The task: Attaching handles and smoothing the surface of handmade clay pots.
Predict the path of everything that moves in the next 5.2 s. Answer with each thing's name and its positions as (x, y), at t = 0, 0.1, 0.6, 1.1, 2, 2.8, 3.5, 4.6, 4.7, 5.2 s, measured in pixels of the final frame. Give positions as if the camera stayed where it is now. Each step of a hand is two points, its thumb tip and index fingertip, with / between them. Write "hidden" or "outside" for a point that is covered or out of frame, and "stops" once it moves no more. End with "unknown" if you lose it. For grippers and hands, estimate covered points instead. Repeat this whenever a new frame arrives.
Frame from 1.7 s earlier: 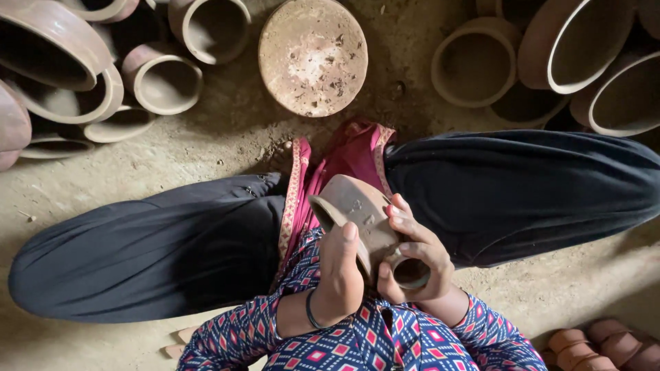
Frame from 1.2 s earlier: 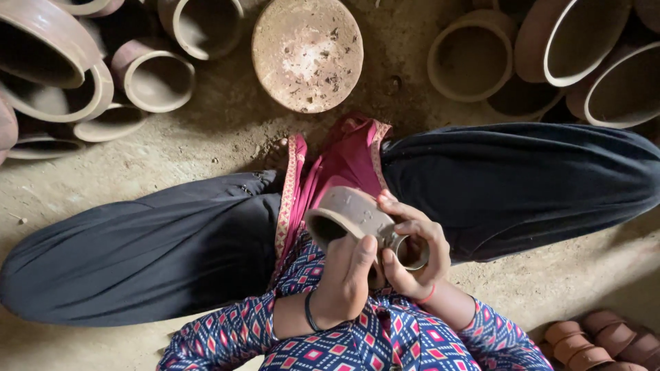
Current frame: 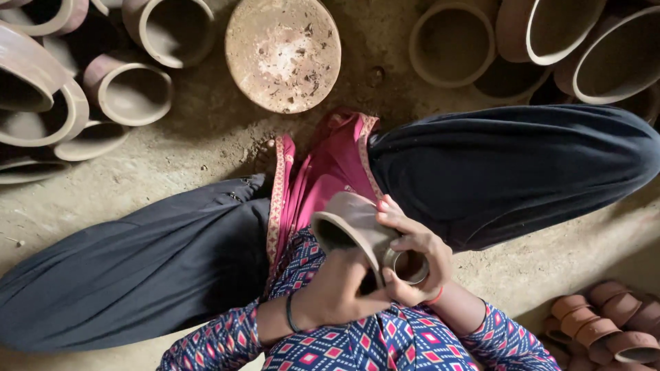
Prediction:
grey-brown clay pot: (353, 232) (353, 236) (394, 252) (359, 217) (357, 241) (349, 218) (345, 231) (323, 222) (325, 222) (336, 225)
metal ring scraper: (408, 265) (410, 265) (388, 192) (401, 208) (407, 234) (401, 242) (405, 254) (388, 161) (386, 187) (356, 181)
left hand: (392, 289)/(389, 261) (393, 299)/(388, 267) (411, 313)/(405, 295) (385, 269)/(390, 251) (399, 303)/(388, 294) (375, 273)/(382, 245) (393, 297)/(386, 271) (305, 234)/(342, 207) (302, 229)/(334, 201) (342, 259)/(352, 242)
right hand: (391, 266)/(396, 244) (393, 266)/(396, 242) (377, 194)/(371, 192) (379, 216)/(386, 187) (387, 240)/(389, 223) (382, 245)/(385, 224) (385, 252)/(388, 237) (375, 185)/(382, 126) (372, 209)/(379, 145) (343, 223)/(340, 175)

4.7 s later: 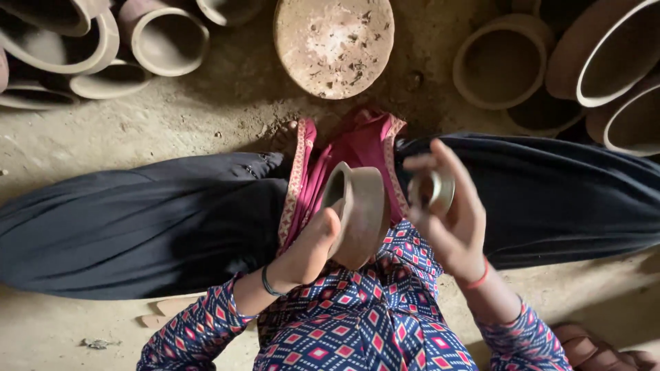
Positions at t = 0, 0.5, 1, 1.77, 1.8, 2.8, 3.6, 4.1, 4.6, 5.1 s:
grey-brown clay pot: (355, 214) (369, 219) (367, 212) (358, 213) (357, 210) (375, 228) (364, 210) (371, 213) (365, 211) (375, 234)
metal ring scraper: (433, 192) (409, 179) (403, 154) (386, 203) (385, 221) (384, 174) (378, 237) (394, 238) (396, 238) (385, 176)
left hand: (335, 217)/(363, 193) (365, 254)/(372, 239) (382, 263)/(380, 254) (346, 249)/(374, 237) (342, 245)/(378, 231) (375, 288)/(376, 271) (345, 221)/(365, 230) (359, 241)/(391, 226) (381, 256)/(379, 258) (378, 295)/(379, 277)
right hand: (412, 211)/(436, 147) (387, 220)/(391, 170) (399, 169)/(386, 126) (386, 222)/(374, 173) (386, 230)/(376, 176) (385, 184)/(359, 178) (359, 256)/(369, 197) (378, 264)/(382, 205) (385, 259)/(387, 201) (405, 166)/(375, 168)

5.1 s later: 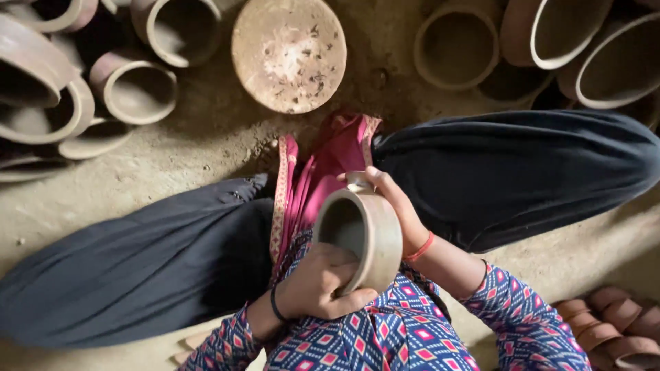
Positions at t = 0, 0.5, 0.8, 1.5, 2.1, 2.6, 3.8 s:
grey-brown clay pot: (358, 239) (343, 218) (341, 212) (358, 222) (354, 216) stops
metal ring scraper: (360, 182) (391, 243) (366, 234) (383, 177) (414, 209) (414, 208) (371, 181)
left hand: (368, 299)/(368, 281) (331, 238)/(367, 218) (331, 245)/(367, 206) (373, 256)/(383, 259) (336, 222)/(340, 198) (333, 202)/(350, 201) (357, 218)/(362, 236)
right hand: (376, 170)/(350, 176) (380, 252)/(382, 198) (349, 248)/(362, 205) (382, 178)/(362, 160) (397, 232)/(397, 185) (398, 224)/(398, 184) (363, 191)/(358, 160)

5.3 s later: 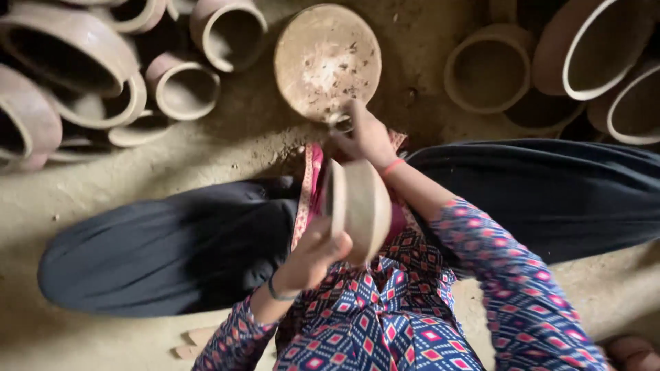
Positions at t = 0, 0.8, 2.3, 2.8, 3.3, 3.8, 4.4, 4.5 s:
grey-brown clay pot: (357, 209) (265, 170) (341, 109) (336, 88) (342, 86) stops
metal ring scraper: (341, 124) hidden hidden (372, 80) hidden hidden hidden hidden
left hand: (346, 242)/(354, 248) (251, 167)/(255, 151) (344, 131)/(340, 131) (363, 103)/(361, 104) (365, 105)/(364, 104) (351, 113)/(349, 114) stops
right hand: (335, 130)/(345, 107) (325, 84)/(317, 60) (311, 66)/(301, 59) (392, 68)/(374, 61) (318, 38)/(305, 42) (310, 109)/(297, 103) (306, 98)/(288, 83) (309, 90)/(296, 78)

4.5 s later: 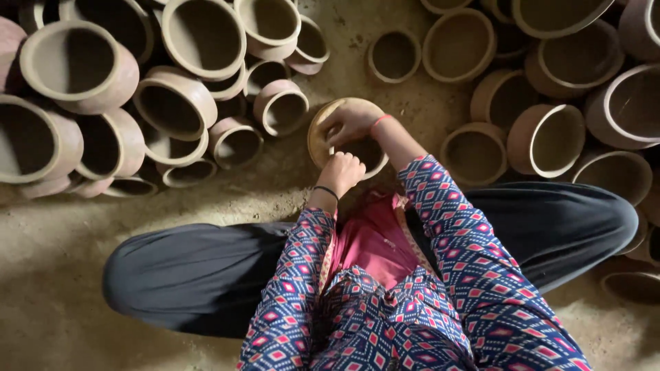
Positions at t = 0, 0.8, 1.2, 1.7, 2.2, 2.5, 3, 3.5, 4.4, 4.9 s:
grey-brown clay pot: (357, 153) (338, 149) (350, 150) (352, 147) (346, 139) (352, 129) (334, 121) (353, 204) (379, 246) (373, 213)
metal ring scraper: hidden hidden hidden (370, 118) (387, 153) (396, 172) (406, 154) (394, 174) (433, 214) (379, 232)
round pottery turntable: (349, 138) (349, 138) (351, 140) (356, 142) (349, 135) (363, 132) (358, 136) stops
left hand: (358, 170)/(355, 172) (370, 144)/(357, 138) (336, 131)/(325, 115) (331, 133)/(329, 117) (326, 147)/(303, 144) (340, 136)/(315, 131) (354, 142)/(349, 140) (301, 185)/(349, 176) (314, 211)/(336, 242) (347, 221)/(348, 213)
right hand: (332, 146)/(323, 138) (391, 158)/(387, 149) (352, 106)/(356, 94) (359, 128)/(362, 109) (376, 164)/(374, 156) (406, 165)/(396, 170) (427, 146)/(401, 146) (418, 162)/(390, 158) (447, 236)/(425, 192) (367, 248)/(363, 214)

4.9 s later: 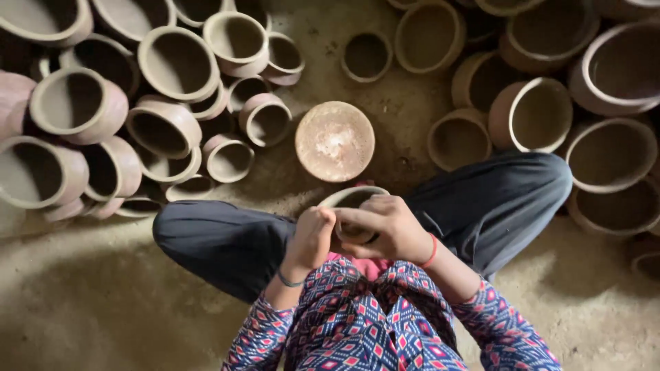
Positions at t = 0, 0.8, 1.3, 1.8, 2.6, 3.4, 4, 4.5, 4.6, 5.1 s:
grey-brown clay pot: (356, 214) (309, 172) (253, 55) (193, 10) (189, 23) (189, 23) (189, 23) (189, 23) (189, 23) hidden
metal ring scraper: (356, 230) (441, 219) (486, 213) (478, 249) (435, 205) hidden hidden (396, 156) (385, 157) (361, 209)
small pinkish clay pot: (366, 57) (366, 57) (366, 57) (366, 57) (366, 57) (366, 57) (367, 116) (349, 179) (342, 182) (317, 204)
round pottery turntable: (335, 141) (335, 141) (335, 141) (335, 141) (334, 143) (325, 161) (317, 169) (295, 150) stops
left hand: (331, 224)/(337, 217) (265, 188)/(293, 163) (268, 64)/(249, 46) (198, 19)/(193, 22) (346, 171)/(327, 140) (334, 174)/(326, 152) (334, 175)/(318, 151) (285, 157)/(335, 142) (291, 177)/(328, 160) (283, 204)/(329, 186)
right hand: (347, 246)/(337, 214) (349, 225)/(339, 213) (475, 216)/(488, 189) (463, 252)/(479, 230) (417, 210)/(436, 184) (366, 122)/(376, 101) (364, 121)/(373, 123) (414, 138)/(371, 144) (408, 146)/(367, 148) (362, 235)/(368, 187)

